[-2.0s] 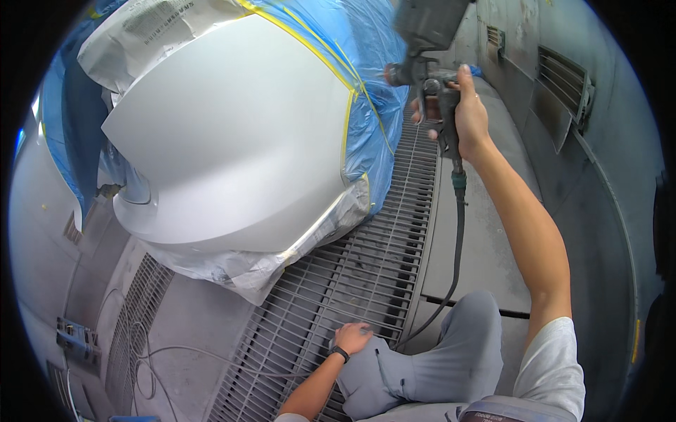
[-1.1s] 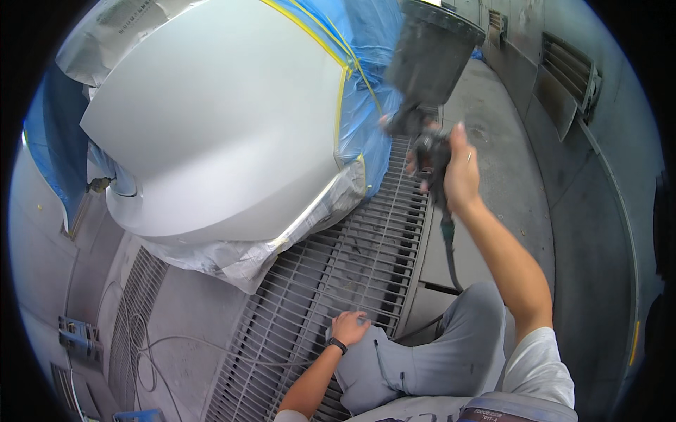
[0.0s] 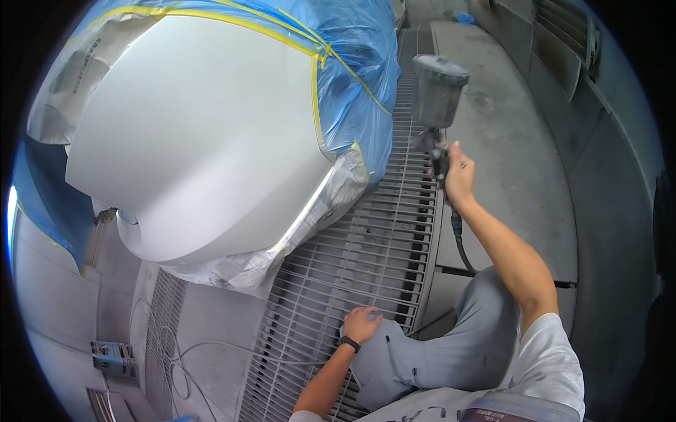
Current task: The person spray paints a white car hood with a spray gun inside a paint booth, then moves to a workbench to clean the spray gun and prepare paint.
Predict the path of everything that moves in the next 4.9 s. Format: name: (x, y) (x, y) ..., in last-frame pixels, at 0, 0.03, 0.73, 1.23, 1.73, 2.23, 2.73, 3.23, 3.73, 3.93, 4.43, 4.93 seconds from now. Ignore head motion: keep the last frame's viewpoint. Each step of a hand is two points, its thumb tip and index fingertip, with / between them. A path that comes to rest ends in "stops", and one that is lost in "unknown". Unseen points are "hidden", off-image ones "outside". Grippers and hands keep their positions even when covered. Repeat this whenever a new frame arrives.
gravity-feed spray gun: (434, 127) (440, 124) (436, 53) (383, 22) (461, 122) (448, 132) (257, 56) (335, 112) (351, 126) (386, 176) (192, 141) (296, 262)
round spray gun cup lid: (441, 66) (450, 62) hidden hidden (468, 74) (461, 89) outside (394, 17) (399, 60) (412, 115) outside (357, 174)
long air hose: (465, 258) (464, 260) (470, 249) (413, 139) (396, 231) (315, 198) (112, 162) (140, 336) (206, 346) (227, 343) (102, 322) (188, 332)
left hand: (382, 318)/(376, 310) (381, 318)/(375, 310) (380, 317)/(374, 310) (397, 358)/(392, 351) outside outside outside outside outside outside outside outside
right hand: (453, 141)/(429, 152) (456, 138)/(432, 148) (461, 57)/(426, 73) (430, 9)/(383, 30) (487, 122)/(466, 136) (486, 125)/(450, 157) (309, 28)/(250, 91) (379, 132)/(326, 156) (386, 143)/(342, 162) (399, 192)/(376, 211) (212, 162)/(193, 184) (331, 287)/(303, 282)

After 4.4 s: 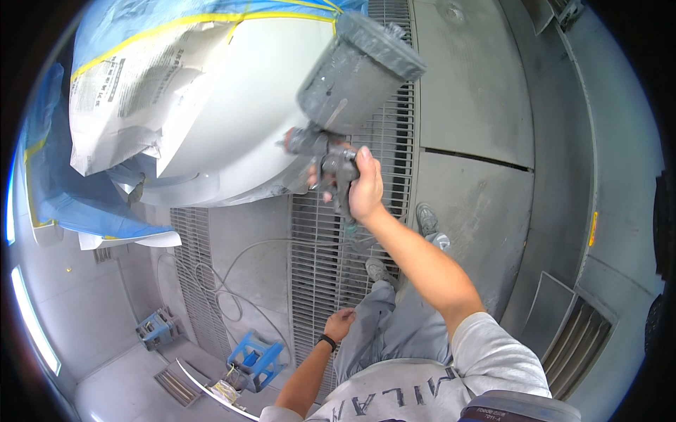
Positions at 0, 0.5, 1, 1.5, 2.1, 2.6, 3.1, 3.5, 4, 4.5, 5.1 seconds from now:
gravity-feed spray gun: (330, 127) (358, 167) (406, 83) (346, 288) (325, 370) (313, 392) (225, 369) (184, 328) (150, 302) (126, 280) (119, 254)
round spray gun cup lid: (382, 42) (385, 115) (420, 49) (318, 289) (306, 389) (311, 412) (221, 379) (175, 320) (145, 294) (125, 284) (117, 258)
long air hose: (296, 241) (300, 232) (317, 211) (311, 214) (304, 320) (242, 328) (187, 319) (184, 324) (161, 311) (122, 275) (124, 260)
left hand: (355, 316)/(353, 312) (344, 343)/(342, 339) (388, 317)/(386, 313) (402, 296)/(399, 293) (349, 374)/(353, 359) (321, 382)/(329, 376) (232, 368)/(238, 361) (185, 339)/(194, 330) (149, 308)/(152, 304) (124, 282)/(130, 279) (113, 257)/(116, 257)
right hand: (367, 144)/(328, 146) (384, 176)/(361, 177) (415, 96)/(399, 106) (388, 281)/(366, 264) (359, 367)/(327, 361) (335, 382)/(305, 387) (240, 369)/(220, 362) (193, 336)/(189, 331) (156, 306)/(148, 297) (130, 285)/(122, 277) (125, 270)/(124, 259)

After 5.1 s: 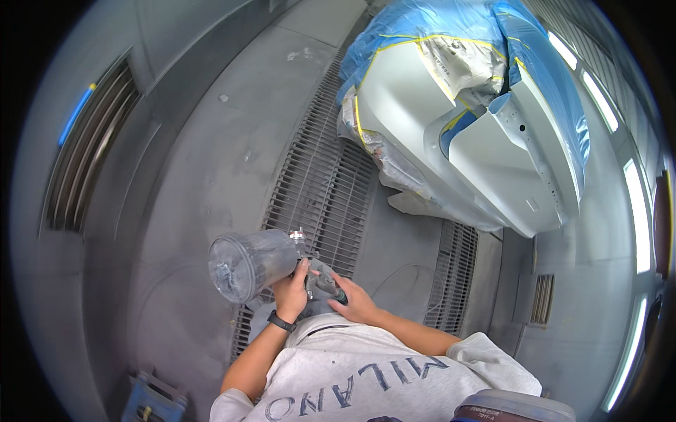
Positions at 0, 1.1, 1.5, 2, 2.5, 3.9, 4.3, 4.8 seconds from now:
gravity-feed spray gun: (283, 258) (221, 105) (266, 133) (372, 229) (447, 277) (517, 248) (515, 214) (503, 189)
round spray gun cup lid: (230, 269) (195, 82) (261, 103) (382, 199) (455, 270) (518, 245) (515, 212) (502, 185)
long air hose: (407, 269) (306, 311) (306, 315) (305, 321) (378, 320) (378, 320) (378, 320) hidden
left hand: (306, 260)/(310, 265) (234, 120)/(236, 131) (262, 153)/(257, 154) (360, 242)/(358, 241) (445, 285)/(442, 283) (516, 250)/(516, 249) (517, 218)/(512, 216) (506, 192)/(502, 190)
right hand: (329, 303)/(332, 273) (243, 226)/(258, 224) (264, 308)/(269, 312) (291, 339)/(291, 341) (403, 345)/(402, 345) (489, 313)/(489, 315) (519, 238)/(518, 239) (517, 213)/(515, 214)

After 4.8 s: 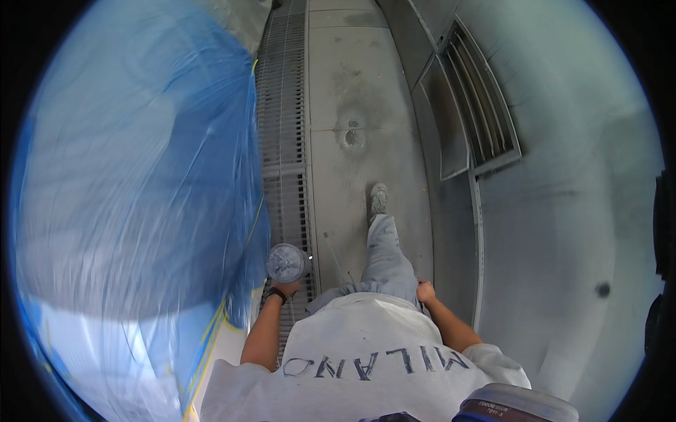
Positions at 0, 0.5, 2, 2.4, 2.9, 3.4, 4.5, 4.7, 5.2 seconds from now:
gravity-feed spray gun: (289, 270) (285, 195) outside outside outside outside outside outside outside
round spray gun cup lid: (285, 262) (280, 187) outside outside outside outside outside outside outside
left hand: (299, 277)/(297, 269) (304, 206)/(300, 211) outside outside outside outside outside outside outside
right hand: (411, 283)/(411, 280) (417, 96)/(417, 100) outside outside outside outside outside outside outside

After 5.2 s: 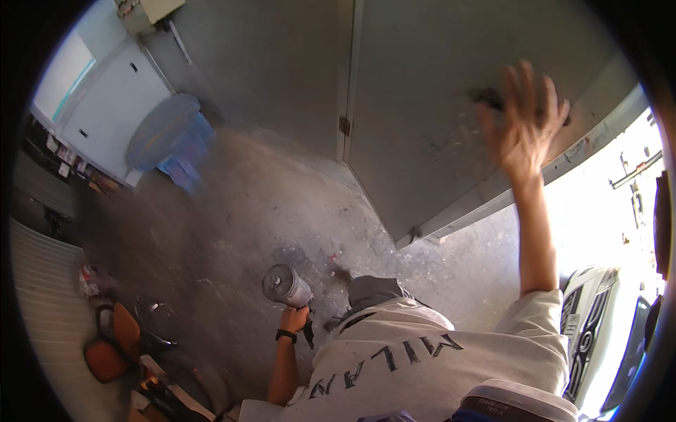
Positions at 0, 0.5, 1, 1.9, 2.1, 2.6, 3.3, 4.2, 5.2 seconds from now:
gravity-feed spray gun: (298, 296) (271, 267) (196, 190) (94, 207) (83, 206) (63, 211) (46, 193) (58, 159) (68, 139)
round spray gun cup lid: (279, 282) (251, 253) (175, 174) (81, 209) (73, 208) (57, 211) (38, 188) (46, 155) (73, 131)
metal booth door: (465, 121) (422, 85) (422, 85) hidden hidden hidden hidden hidden hidden
left hand: (306, 314)/(304, 314) (284, 274)/(285, 280) (106, 257)/(97, 247) (55, 239)/(49, 231) (50, 235)/(44, 227) (42, 217)/(38, 207) (41, 192)/(40, 185) (47, 156)/(49, 154) (74, 131)/(76, 131)
right hand: (489, 115)/(505, 83) (401, 192)/(398, 170) (208, 195)/(198, 191) (97, 198)/(94, 202) (85, 199)/(84, 202) (66, 204)/(65, 206) (51, 196)/(53, 195) (58, 162)/(59, 158) (65, 143)/(66, 141)

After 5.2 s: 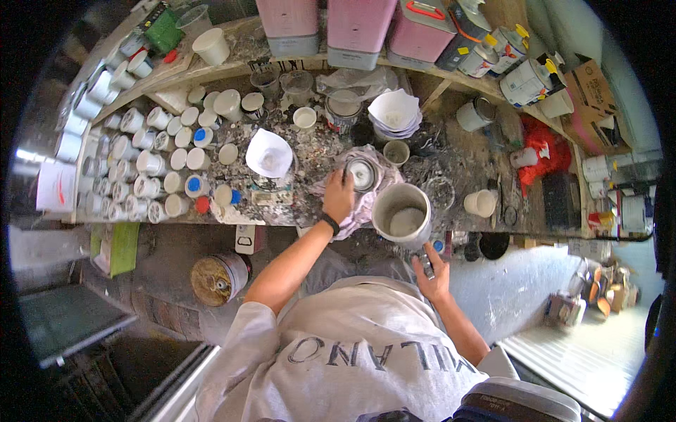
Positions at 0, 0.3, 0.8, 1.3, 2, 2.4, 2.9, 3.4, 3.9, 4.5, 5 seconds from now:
gravity-feed spray gun: (408, 230) (398, 212) (349, 181) (329, 147) (298, 108) (269, 88) (261, 88) (286, 128) (354, 167) (503, 256) (494, 267)
white paper paint strainer: (269, 154) (268, 154) (222, 147) (198, 180) (200, 188) (205, 186) (205, 191) (201, 196) (219, 154) (397, 110) (391, 108)
left hand: (347, 175)/(343, 173) (284, 192)/(277, 174) (241, 177)/(240, 172) (221, 206)/(217, 200) (222, 213)/(217, 207) (225, 212)/(221, 207) (223, 216)/(219, 211) (219, 221)/(214, 216) (235, 187)/(234, 180) (375, 155)/(378, 129) (423, 249)/(434, 223)
right hand: (415, 259)/(425, 240) (393, 248)/(408, 231) (363, 220)/(374, 195) (376, 173)/(349, 140) (369, 107)/(303, 91) (332, 55)/(268, 65) (322, 52)/(252, 70) (332, 126)/(295, 111) (359, 211)/(382, 192) (484, 277)/(482, 277) (478, 281)/(483, 274)

